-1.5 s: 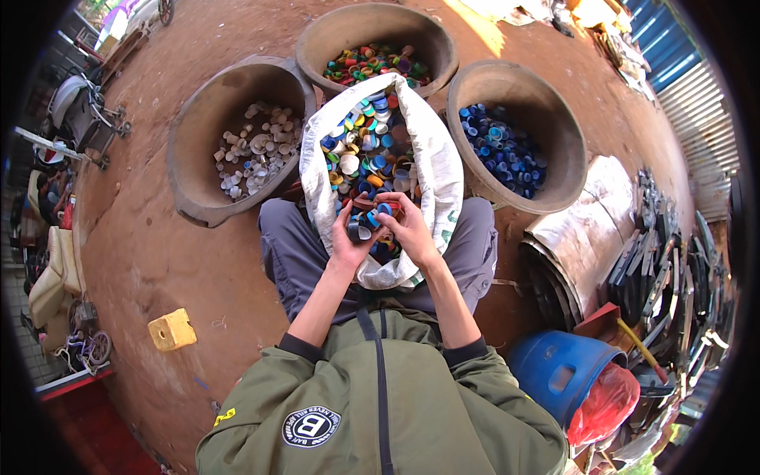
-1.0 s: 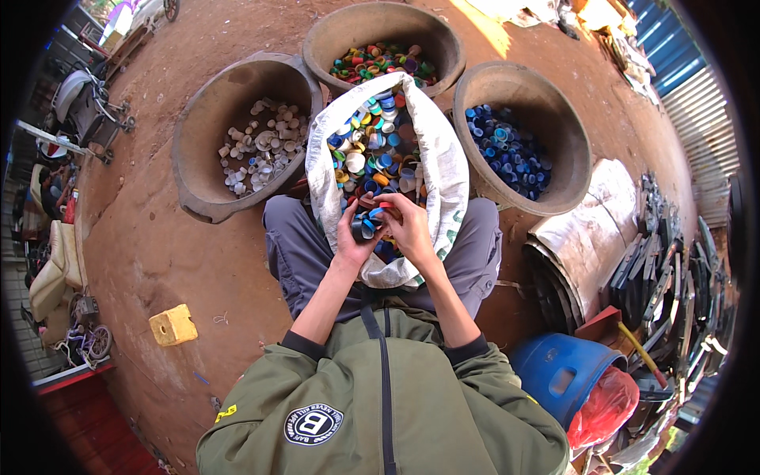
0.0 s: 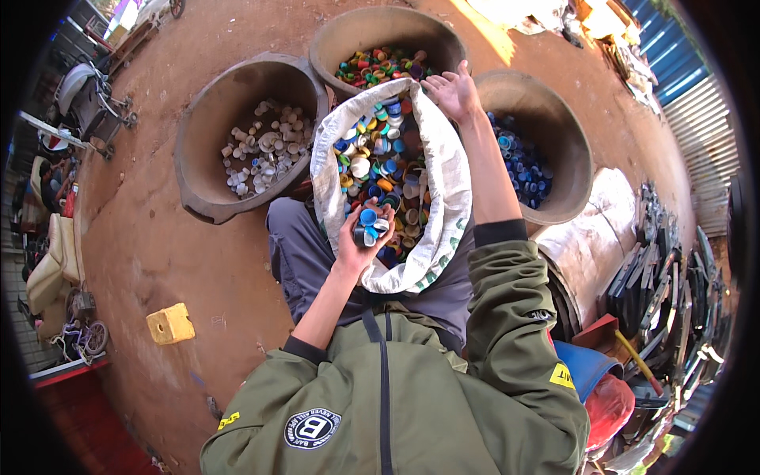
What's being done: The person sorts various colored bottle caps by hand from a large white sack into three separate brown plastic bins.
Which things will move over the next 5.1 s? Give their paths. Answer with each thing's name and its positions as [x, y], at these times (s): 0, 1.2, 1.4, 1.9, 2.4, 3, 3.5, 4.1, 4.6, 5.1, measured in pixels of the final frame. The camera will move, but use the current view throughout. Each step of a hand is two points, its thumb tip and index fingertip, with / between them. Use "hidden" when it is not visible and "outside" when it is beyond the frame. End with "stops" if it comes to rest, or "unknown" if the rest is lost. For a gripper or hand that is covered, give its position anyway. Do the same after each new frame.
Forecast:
left hand: [357, 208]/[373, 200] [353, 206]/[371, 195] [353, 206]/[373, 196] [352, 207]/[370, 198] [352, 207]/[373, 199] [352, 207]/[372, 195] [354, 208]/[385, 202] [353, 209]/[375, 201] [355, 208]/[360, 214] [353, 212]/[365, 207]
right hand: [462, 61]/[439, 75] [382, 239]/[377, 226] [375, 237]/[374, 225] [372, 241]/[371, 229] [372, 241]/[370, 229] [413, 211]/[398, 224] [371, 235]/[375, 226] [400, 219]/[389, 216] [365, 222]/[374, 210] [362, 221]/[363, 206]

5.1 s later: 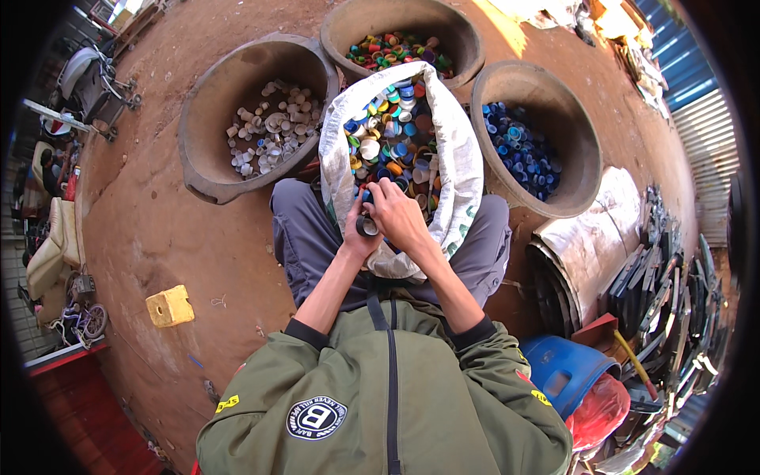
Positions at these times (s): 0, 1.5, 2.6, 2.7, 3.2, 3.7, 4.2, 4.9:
handful of mixed bottle caps: [367, 216] [375, 217] [376, 213] [377, 213] [371, 213] [373, 217] [373, 211] [383, 210]
bunch of blue bottle caps: hidden [395, 207] [409, 228] [402, 229] [388, 217] [393, 218] [442, 207] hidden
left hand: [361, 194]/[373, 190] [379, 200]/[381, 186] [364, 192]/[382, 178] [365, 192]/[381, 177] [368, 192]/[384, 179] [374, 200]/[384, 183] [365, 195]/[377, 182] [374, 189]/[397, 178]
right hand: [371, 204]/[373, 188] [393, 207]/[402, 190] [401, 219]/[399, 218] [393, 225]/[395, 216] [386, 220]/[393, 200] [391, 222]/[398, 204] [461, 195]/[439, 180] [549, 177]/[516, 158]

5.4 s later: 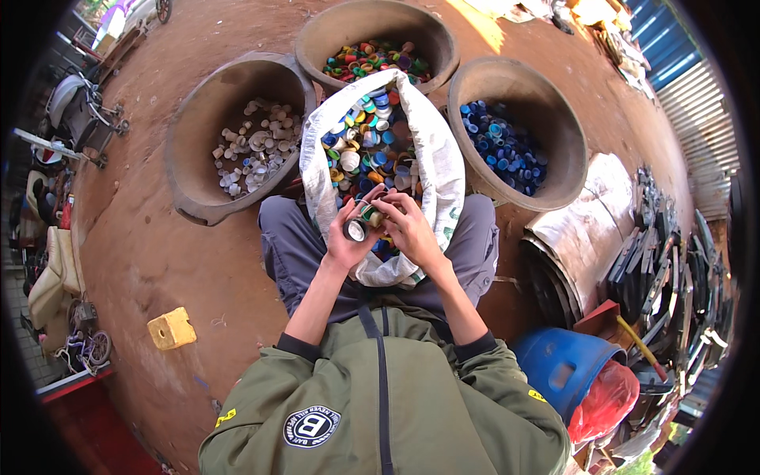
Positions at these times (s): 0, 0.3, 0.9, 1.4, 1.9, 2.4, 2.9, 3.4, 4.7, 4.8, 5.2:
handful of mixed bottle caps: [362, 221] [358, 219] [355, 218] [357, 223] [357, 219] [376, 221] [388, 199] [387, 43] hidden hidden hidden
white bottle cap: [368, 210] [385, 189] hidden hidden hidden hidden hidden hidden hidden hidden hidden
left hand: [351, 197]/[380, 189] [347, 199]/[372, 187] [344, 199]/[366, 187] [341, 201]/[373, 194] [349, 200]/[368, 188] [355, 200]/[370, 187] [353, 197]/[361, 180] [372, 214]/[375, 203] [337, 181]/[359, 178] [340, 180]/[361, 181] [344, 185]/[352, 180]
right hand: [388, 222]/[378, 202] [389, 197]/[390, 184] [315, 122]/[303, 114] [388, 217]/[381, 194] [394, 218]/[384, 212] [393, 209]/[376, 204] [401, 183]/[384, 180] [421, 18]/[415, 32] [402, 187]/[385, 185] [404, 188]/[388, 186] [407, 191]/[391, 191]

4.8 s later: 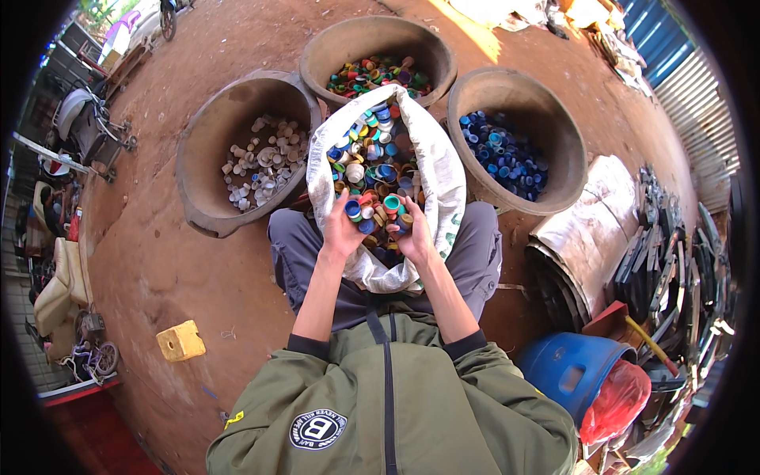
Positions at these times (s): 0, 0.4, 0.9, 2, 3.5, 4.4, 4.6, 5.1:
handful of multicolored bottle caps: [379, 213] [381, 214] [378, 217] [379, 224] [372, 230] stops
left hand: [347, 192]/[367, 192] [350, 197]/[358, 191] [352, 202]/[368, 194] [353, 209]/[369, 200] stops
right hand: [408, 198]/[393, 196] [411, 200]/[396, 201] [401, 203]/[383, 200] [399, 208]/[381, 203] [372, 264]/[370, 245] [396, 242]/[393, 233] [393, 237]/[388, 224] [387, 234]/[391, 223]

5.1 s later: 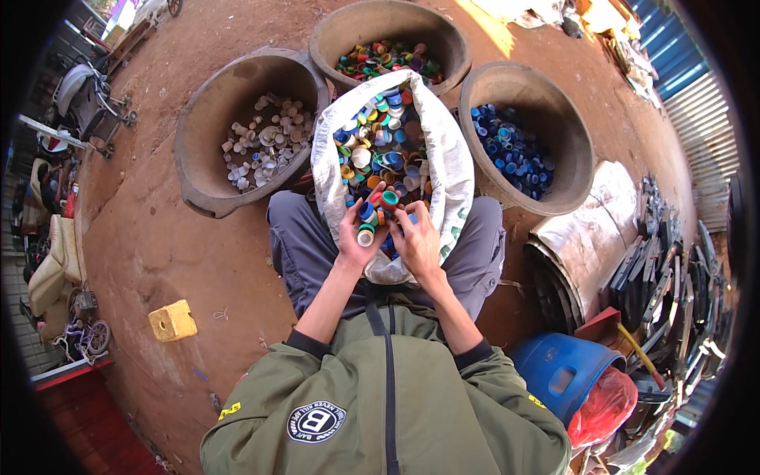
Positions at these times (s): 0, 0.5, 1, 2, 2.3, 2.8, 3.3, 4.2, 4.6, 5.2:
bunch of blue bottle caps: [410, 221] [406, 225] [398, 209] [478, 177] hidden hidden hidden hidden hidden hidden
pair of white bottle caps: hidden hidden hidden [367, 227] [372, 227] [368, 225] [366, 227] [367, 229] [410, 198] hidden
right hand: [391, 223]/[396, 212] [404, 225]/[411, 219] [381, 220]/[380, 210] [501, 171]/[484, 152] [553, 172]/[523, 162] [400, 219]/[398, 190] [388, 224]/[383, 208] [375, 241]/[365, 224] [407, 205]/[404, 187] [338, 104]/[317, 108]

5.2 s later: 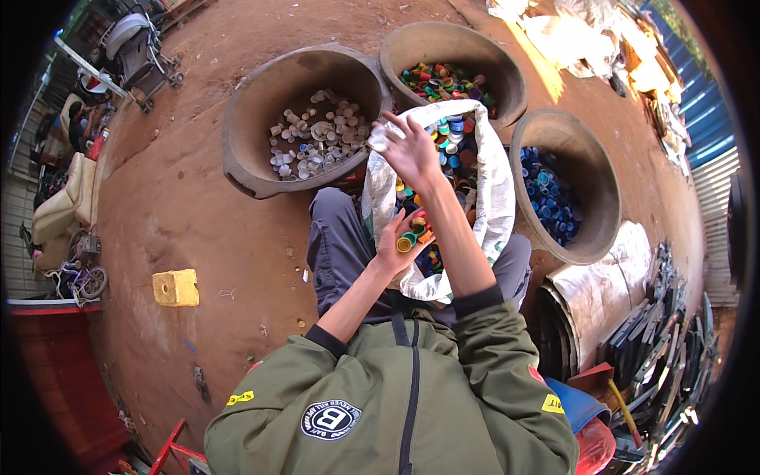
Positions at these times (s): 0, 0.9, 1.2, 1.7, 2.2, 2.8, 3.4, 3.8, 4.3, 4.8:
handful of multicolored bottle caps: [412, 234] [427, 68] hidden hidden hidden hidden hidden hidden hidden hidden
handful of yellow, red and green bottle caps: hidden hidden hidden hidden [421, 211] [432, 209] [434, 212] [430, 210] [430, 213] [438, 216]
left hand: [401, 209]/[425, 210] [404, 52]/[423, 58] [412, 44]/[423, 54] [415, 213]/[409, 214] [413, 201]/[416, 206] [414, 193]/[425, 197] [408, 197]/[423, 195] [406, 194]/[425, 192] [415, 193]/[433, 192] [427, 204]/[435, 201]
right hand: [409, 118]/[385, 116] [461, 236]/[455, 224] [459, 238]/[453, 225] [439, 238]/[447, 219] [419, 219]/[425, 211] [450, 211]/[444, 207] [451, 213]/[448, 210] [452, 212]/[447, 206] [454, 214]/[451, 204] [439, 225]/[445, 201]

